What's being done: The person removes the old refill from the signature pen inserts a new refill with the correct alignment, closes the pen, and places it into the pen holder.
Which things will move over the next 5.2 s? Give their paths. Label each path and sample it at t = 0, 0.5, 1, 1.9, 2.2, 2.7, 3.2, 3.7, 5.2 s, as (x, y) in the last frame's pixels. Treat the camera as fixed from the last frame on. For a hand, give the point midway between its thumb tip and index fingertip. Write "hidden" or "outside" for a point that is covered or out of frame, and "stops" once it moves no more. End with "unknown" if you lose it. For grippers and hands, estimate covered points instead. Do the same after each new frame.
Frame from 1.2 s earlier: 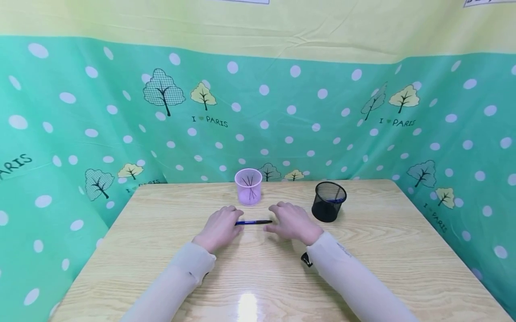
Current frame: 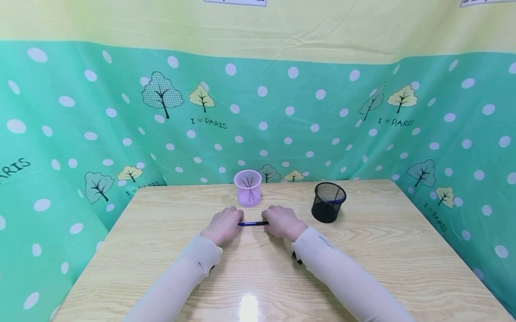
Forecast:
left hand: (237, 227) (235, 227) (236, 228) (238, 225) (239, 226) (240, 225) (242, 226) (244, 227) (246, 223)

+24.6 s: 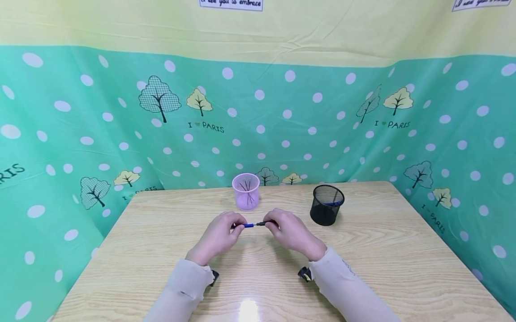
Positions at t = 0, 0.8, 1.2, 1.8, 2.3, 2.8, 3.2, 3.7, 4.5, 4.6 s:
blue pen barrel: (243, 225) (240, 225) (239, 225) (238, 224) (235, 224) (232, 223) (229, 223) (230, 225) (235, 230) (236, 229)
left hand: (241, 229) (239, 228) (238, 227) (237, 227) (234, 227) (231, 226) (228, 226) (228, 227) (230, 233) (231, 233)

